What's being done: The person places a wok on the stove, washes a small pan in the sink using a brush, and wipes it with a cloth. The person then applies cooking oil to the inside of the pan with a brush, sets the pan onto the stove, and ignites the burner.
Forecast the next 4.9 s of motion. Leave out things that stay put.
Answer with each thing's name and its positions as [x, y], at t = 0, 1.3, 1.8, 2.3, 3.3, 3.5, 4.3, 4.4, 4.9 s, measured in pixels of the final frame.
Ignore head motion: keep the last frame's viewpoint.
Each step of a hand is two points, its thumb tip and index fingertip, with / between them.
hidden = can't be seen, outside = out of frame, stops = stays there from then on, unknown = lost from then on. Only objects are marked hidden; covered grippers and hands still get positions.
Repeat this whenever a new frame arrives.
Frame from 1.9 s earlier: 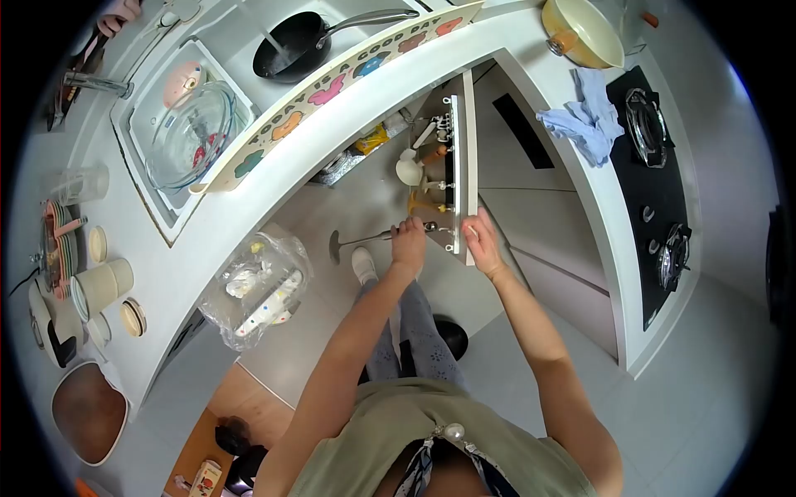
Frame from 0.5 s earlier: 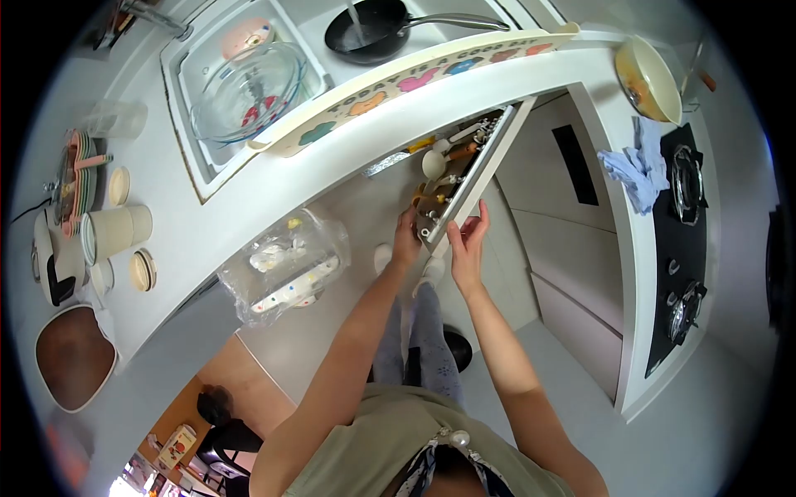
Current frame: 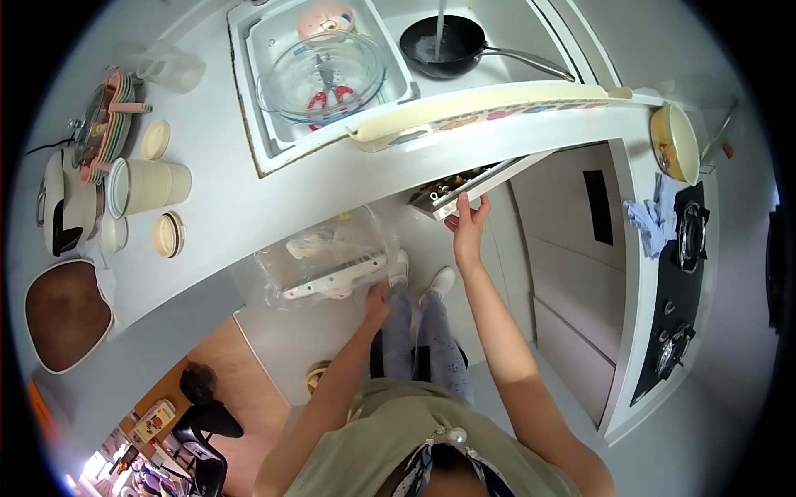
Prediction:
cabinet door with utensil hooks: [488, 183] [469, 156] stops
black wok with wooden handle: [463, 358] [463, 358] [463, 358] [451, 375] [700, 306] [719, 261] [725, 248] [722, 227] [722, 227]
left hand: [385, 297]/[385, 284] [387, 304]/[390, 294] [379, 261]/[384, 253] [378, 290]/[376, 282] [546, 331]/[548, 324] [514, 307]/[515, 301] [494, 258]/[492, 251] [493, 259]/[491, 253] [475, 286]/[472, 281]
right hand: [465, 195]/[480, 194] [425, 332]/[437, 329] [390, 376]/[399, 387] [408, 380]/[406, 380] [648, 390]/[647, 392] [689, 322]/[687, 327] [707, 282]/[689, 277] [691, 287]/[678, 292] [663, 297]/[663, 312]

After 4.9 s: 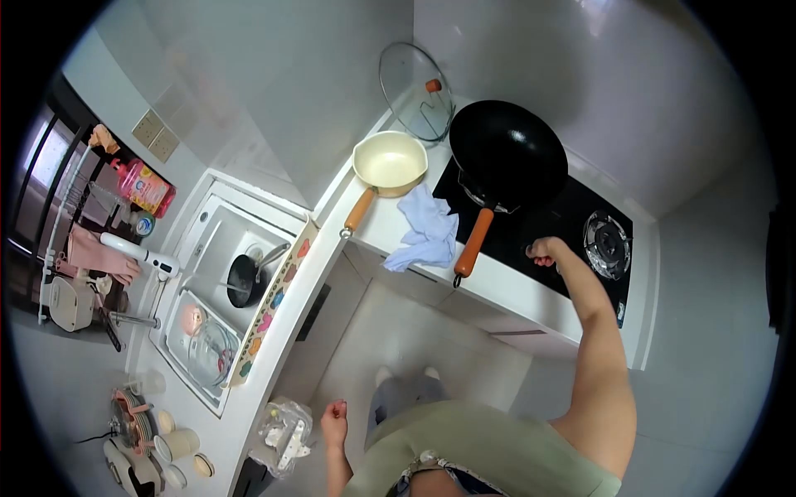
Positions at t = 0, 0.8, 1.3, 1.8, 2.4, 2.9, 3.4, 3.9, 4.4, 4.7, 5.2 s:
small black pan with steel handle: [245, 281] [245, 281] [245, 281] [245, 281] [245, 281] [245, 281] [242, 293] [243, 286] [239, 289] [230, 287] [232, 282]
brown wooden pot brush: hidden hidden hidden [106, 241] [91, 240] [146, 228] [243, 282] [244, 281] [244, 285] [246, 268] [244, 265]
left hand: [342, 406]/[341, 404] [314, 430]/[314, 424] [209, 399]/[213, 390] [167, 378]/[167, 371] [184, 386]/[184, 381] [242, 261]/[259, 268] [259, 265]/[263, 268] [254, 305]/[254, 310] [243, 311]/[242, 313] [234, 316]/[234, 319] [235, 317]/[234, 319]
right hand: [524, 254]/[536, 262] [527, 313]/[532, 297] [192, 308]/[188, 296] [82, 234]/[84, 211] [73, 230]/[74, 219] [124, 205]/[122, 190] [233, 271]/[234, 272] [234, 278]/[236, 275] [229, 282]/[233, 279] [233, 263]/[241, 254] [231, 257]/[236, 253]

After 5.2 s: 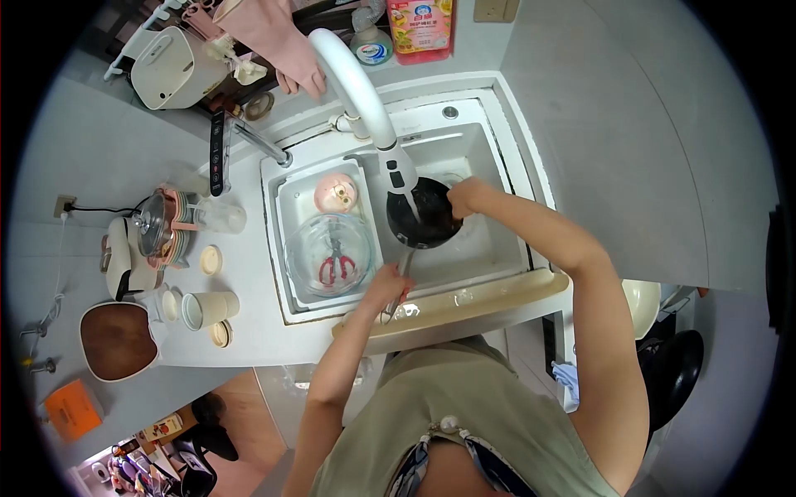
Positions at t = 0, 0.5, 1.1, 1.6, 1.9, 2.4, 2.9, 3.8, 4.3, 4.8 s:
small black pan with steel handle: [423, 214] [429, 220] [422, 222] [438, 223] [437, 232] [419, 231] [416, 234] [427, 237] [420, 229] [418, 220]
brown wooden pot brush: [454, 217] [447, 223] [427, 212] [453, 196] [444, 217] [434, 227] [439, 232] [430, 215] [436, 216] [445, 227]
left hand: [412, 285]/[407, 282] [418, 286]/[411, 284] [416, 292]/[408, 285] [421, 293]/[417, 291] [421, 299]/[415, 296] [415, 289]/[411, 288] [412, 288]/[407, 287] [418, 297]/[413, 297] [414, 292]/[412, 290] [419, 282]/[413, 284]
right hand: [461, 213]/[467, 211] [456, 218]/[461, 214] [438, 212]/[443, 206] [455, 189]/[454, 181] [443, 200]/[446, 197] [441, 222]/[446, 215] [442, 230]/[445, 221] [436, 210]/[444, 203] [442, 213]/[452, 207] [448, 230]/[461, 227]

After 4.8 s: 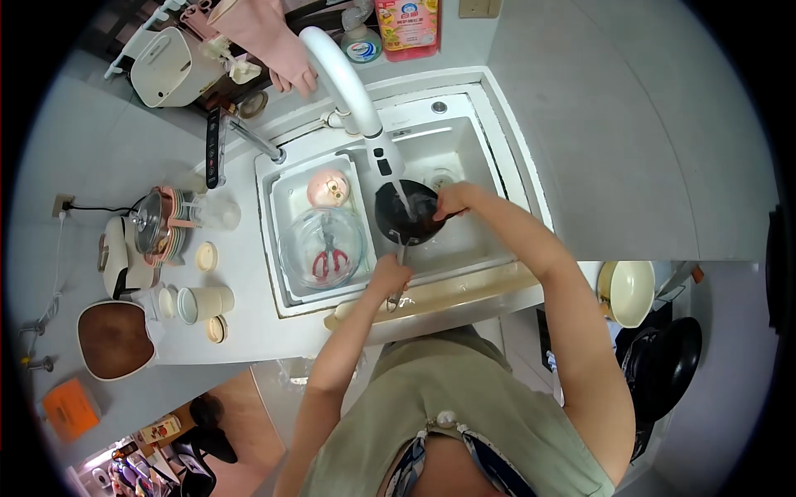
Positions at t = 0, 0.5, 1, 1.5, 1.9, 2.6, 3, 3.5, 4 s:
small black pan with steel handle: [409, 212] [427, 215] [421, 220] [399, 201] [399, 212] [432, 214] [421, 220] [422, 225] [417, 217]
brown wooden pot brush: [435, 219] [443, 159] [432, 176] [431, 216] [443, 209] [456, 200] [446, 203] [435, 226] [433, 213]
left hand: [410, 271]/[404, 274] [398, 251]/[393, 257] [389, 264]/[388, 271] [382, 240]/[382, 247] [379, 252]/[379, 262] [414, 289]/[408, 293] [402, 292]/[396, 294] stops
right hand: [438, 221]/[451, 217] [464, 164]/[473, 163] [450, 183]/[461, 183] [456, 215]/[463, 211] [462, 216]/[468, 214] [469, 203]/[479, 197] [454, 197]/[462, 195] [443, 224]/[447, 218] [444, 213]/[451, 205]

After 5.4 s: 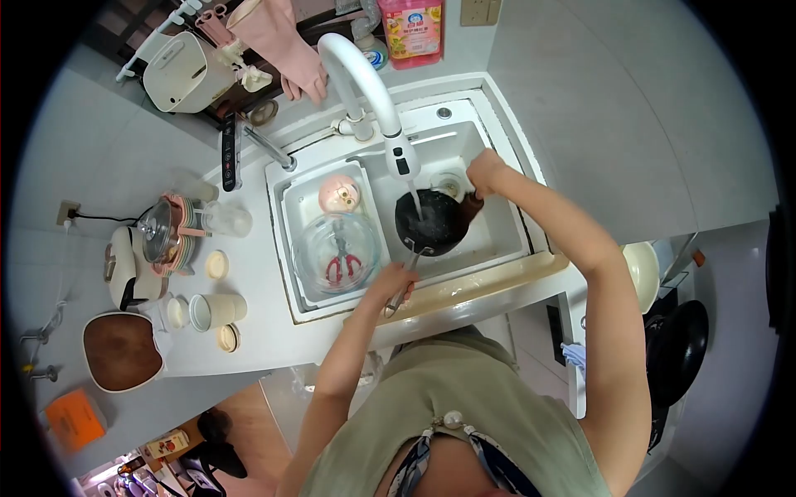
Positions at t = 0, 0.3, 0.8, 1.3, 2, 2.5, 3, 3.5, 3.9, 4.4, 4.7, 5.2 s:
small black pan with steel handle: [429, 222] [438, 224] [470, 225] [471, 231] [463, 232] [467, 220] [467, 228] [449, 242] [435, 246] [429, 244] [433, 241] [444, 231]
brown wooden pot brush: [471, 205] [469, 154] [489, 167] [474, 119] [345, 168] [331, 170] [434, 94] [474, 170] [473, 159] [493, 163] [487, 150] [509, 185]
left hand: [417, 275]/[411, 279] [409, 256]/[403, 268] [430, 280]/[425, 302] [436, 284]/[431, 304] [430, 287]/[422, 310] [433, 279]/[425, 300] [430, 286]/[421, 308] [417, 298]/[409, 319] [407, 299]/[400, 319] [406, 295]/[397, 313] [410, 300]/[403, 316] [420, 313]/[413, 326]
right hand: [477, 194]/[486, 183] [490, 155]/[503, 156] [500, 160]/[519, 163] [482, 140]/[498, 144] [370, 146]/[361, 139] [360, 153]/[352, 144] [450, 91]/[472, 97] [479, 175]/[498, 162] [481, 173]/[505, 183] [504, 174]/[517, 179] [510, 163]/[519, 162] [507, 144]/[515, 143]

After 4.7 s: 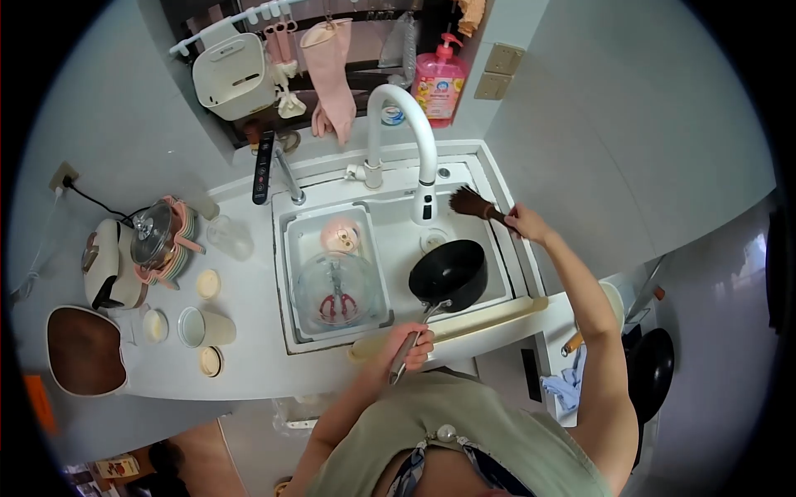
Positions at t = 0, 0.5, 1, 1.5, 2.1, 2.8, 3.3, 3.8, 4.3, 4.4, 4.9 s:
small black pan with steel handle: [448, 276] [456, 268] [444, 267] [441, 279] [436, 271] [427, 268] [432, 270] [432, 269] [426, 276] [424, 276] [438, 280]
brown wooden pot brush: [480, 207] [500, 237] [495, 202] [528, 163] [380, 56] [360, 67] [357, 76] stops
orange cloth: [470, 15] [470, 15] [470, 15] [470, 15] [470, 15] [470, 15] outside outside [501, 111] [479, 163] [479, 205]
left hand: [423, 327]/[417, 341] [432, 339]/[425, 351] [384, 322]/[384, 319] [364, 315]/[364, 312] [364, 320]/[364, 318] [363, 322]/[361, 316] [364, 324]/[363, 320] [365, 327]/[363, 325] [357, 337]/[354, 329] [349, 335]/[349, 326] [360, 332]/[362, 324]
right hand: [505, 218]/[511, 218] [507, 201]/[513, 201] [528, 178]/[528, 182] [556, 112]/[554, 97] outside [353, 9]/[354, 7] outside outside [508, 112]/[501, 121] [491, 156]/[487, 169] [475, 198]/[475, 200]

